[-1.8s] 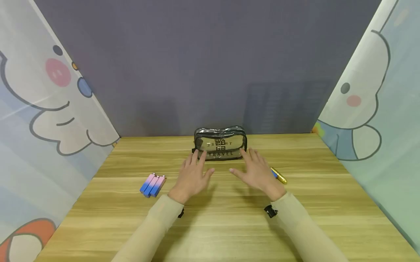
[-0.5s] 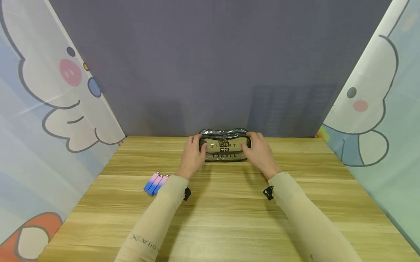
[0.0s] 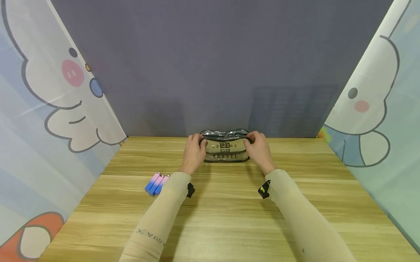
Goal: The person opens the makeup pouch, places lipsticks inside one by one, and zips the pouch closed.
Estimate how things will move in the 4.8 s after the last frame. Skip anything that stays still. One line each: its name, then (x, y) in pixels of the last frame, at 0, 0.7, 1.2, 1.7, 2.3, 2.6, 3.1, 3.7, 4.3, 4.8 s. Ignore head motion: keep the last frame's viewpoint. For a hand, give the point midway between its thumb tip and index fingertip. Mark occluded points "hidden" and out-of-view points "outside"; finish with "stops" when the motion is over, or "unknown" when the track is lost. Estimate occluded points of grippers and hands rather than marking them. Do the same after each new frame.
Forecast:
clear makeup pouch with black trim and TRAVEL print: (225, 146) (225, 148) (225, 150) (225, 153) (226, 157) (226, 158) (227, 160) stops
left hand: (203, 140) (203, 142) (203, 144) (202, 148) (203, 152) (203, 153) (203, 156) stops
right hand: (246, 139) (246, 142) (246, 144) (247, 147) (248, 151) (248, 152) (250, 155) (252, 157) (243, 155) (224, 159)

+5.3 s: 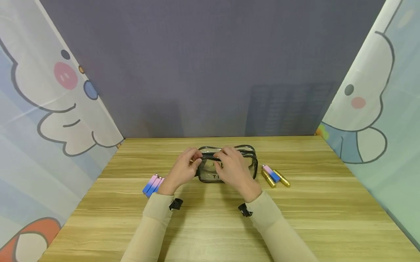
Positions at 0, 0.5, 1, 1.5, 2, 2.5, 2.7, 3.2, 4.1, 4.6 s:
left hand: (200, 161) (201, 164) (201, 166) (194, 164) (195, 172) stops

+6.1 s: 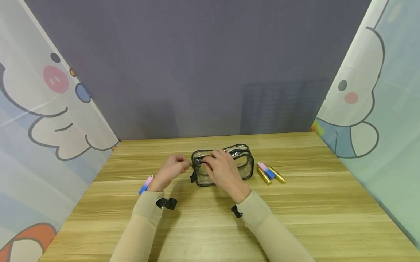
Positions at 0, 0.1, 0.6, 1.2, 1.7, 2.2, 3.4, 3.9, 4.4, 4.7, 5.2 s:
left hand: (187, 167) (187, 166) (188, 163) (191, 160) (192, 159) (188, 158) (195, 157) (196, 156) stops
right hand: (202, 165) (202, 165) (202, 165) (202, 165) (203, 164) (212, 164) (211, 165) (212, 164) (219, 164) stops

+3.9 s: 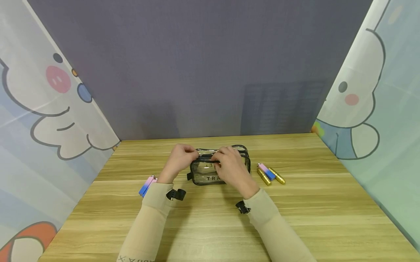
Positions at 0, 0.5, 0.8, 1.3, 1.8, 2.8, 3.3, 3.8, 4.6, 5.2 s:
left hand: (196, 156) (196, 156) (198, 156) (198, 156) (201, 155) (202, 158) (211, 156) (208, 160) (206, 166) (205, 165)

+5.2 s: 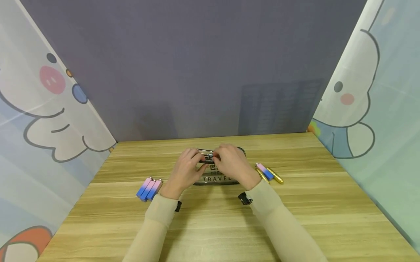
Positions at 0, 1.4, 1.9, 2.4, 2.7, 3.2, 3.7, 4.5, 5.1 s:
right hand: (213, 162) (212, 160) (211, 159) (212, 159) (213, 159) (216, 159) (219, 158) (223, 157) (224, 156)

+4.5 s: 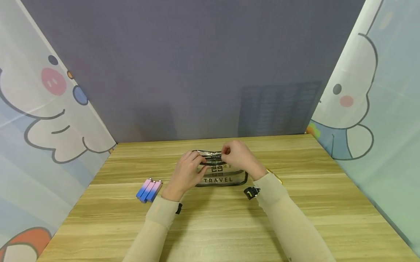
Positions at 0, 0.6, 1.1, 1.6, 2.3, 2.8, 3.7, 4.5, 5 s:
right hand: (222, 158) (224, 158) (226, 158) (229, 157) (233, 156) (234, 156) (238, 156) (241, 156) (245, 156)

